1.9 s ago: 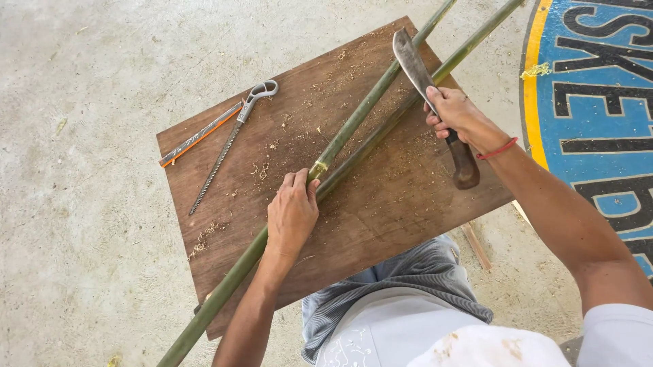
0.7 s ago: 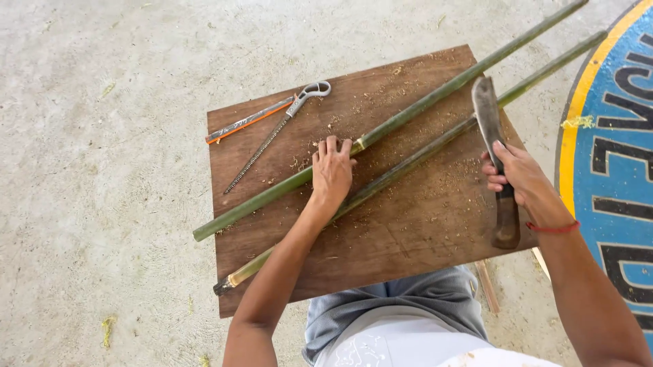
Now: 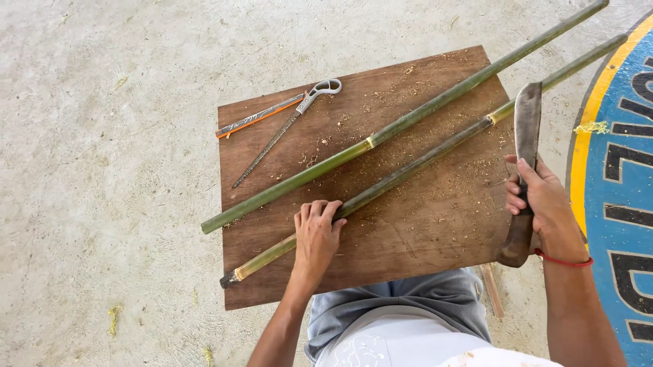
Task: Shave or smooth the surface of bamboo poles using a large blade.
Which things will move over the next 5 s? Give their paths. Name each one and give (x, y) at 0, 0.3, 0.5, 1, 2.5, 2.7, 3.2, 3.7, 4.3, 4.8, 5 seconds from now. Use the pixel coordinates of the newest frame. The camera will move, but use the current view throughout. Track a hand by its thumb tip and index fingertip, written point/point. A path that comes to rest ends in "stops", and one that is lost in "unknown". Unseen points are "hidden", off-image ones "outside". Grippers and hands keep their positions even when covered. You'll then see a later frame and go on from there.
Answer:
mottled bamboo pole with black tip: (416, 165) (419, 167) (426, 175) (436, 180) (433, 194) (435, 193) (443, 177) (434, 173) (437, 146) (419, 141) (414, 148)
machete with dark handle: (525, 168) (513, 172) (497, 174) (476, 176) (511, 179) (482, 198) (474, 195) (512, 164) (460, 169) (550, 137) (501, 154)
left hand: (346, 220)/(337, 202) (357, 214)/(349, 198) (381, 211)/(376, 195) (368, 231)/(384, 199) (362, 230)/(379, 244) (379, 229)/(385, 247) (389, 211)/(389, 209) (371, 206)/(370, 196) (336, 150)/(350, 179) (292, 162)/(302, 189) (291, 167)/(303, 197)
right hand: (521, 160)/(507, 159) (503, 169)/(494, 171) (493, 173)/(479, 185) (476, 164)/(478, 176) (514, 184)/(514, 196) (486, 200)/(489, 205) (480, 197)/(487, 199) (514, 168)/(523, 187) (467, 172)/(477, 183) (552, 134)/(555, 167) (505, 156)/(512, 179)

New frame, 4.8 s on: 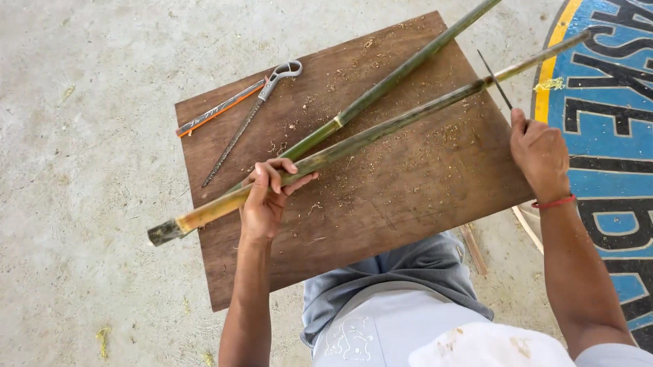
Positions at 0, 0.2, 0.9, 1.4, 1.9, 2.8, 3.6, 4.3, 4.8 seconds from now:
mottled bamboo pole with black tip: (383, 129) (375, 138) (373, 146) (375, 155) (368, 160) (375, 157) (371, 165) (375, 165) (381, 156)
machete with dark handle: (513, 111) (470, 132) (468, 136) (518, 112) (527, 110) (504, 134) (507, 125) (499, 138) (519, 124)
left hand: (262, 164)/(277, 191) (262, 169)/(278, 198) (264, 180)/(272, 187) (276, 204)/(271, 181) (273, 214)/(276, 206) (274, 199)/(281, 194) (277, 212)/(277, 201) (286, 218)/(282, 208) (288, 219)/(282, 209)
right hand: (514, 108)/(521, 140) (473, 134)/(483, 156) (470, 140)/(482, 152) (517, 111)/(527, 134) (527, 113)/(537, 137) (507, 135)/(509, 145) (504, 124)/(514, 136) (503, 141)/(514, 154) (518, 119)/(526, 130)

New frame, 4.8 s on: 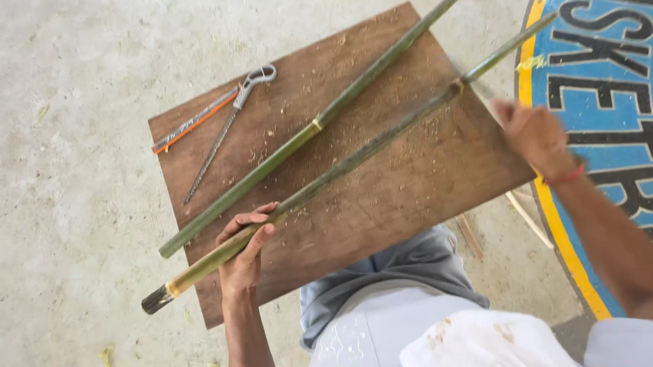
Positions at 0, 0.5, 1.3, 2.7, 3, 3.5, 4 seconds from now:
mottled bamboo pole with black tip: (357, 157) (347, 172) (354, 166) (363, 160) (364, 159) (357, 162) (356, 169)
machete with dark handle: (496, 108) (481, 115) (446, 145) (486, 112) (478, 124) (465, 127) (501, 101)
left hand: (268, 233)/(261, 223) (259, 242)/(249, 232) (266, 243)/(254, 233) (257, 240)/(243, 232) (265, 240)/(254, 233) (258, 248)/(248, 232) (260, 252)/(247, 241)
right hand: (493, 104)/(504, 113) (483, 107)/(493, 122) (446, 153)/(463, 156) (485, 114)/(491, 126) (485, 127)/(496, 137) (469, 130)/(474, 132) (505, 97)/(518, 116)

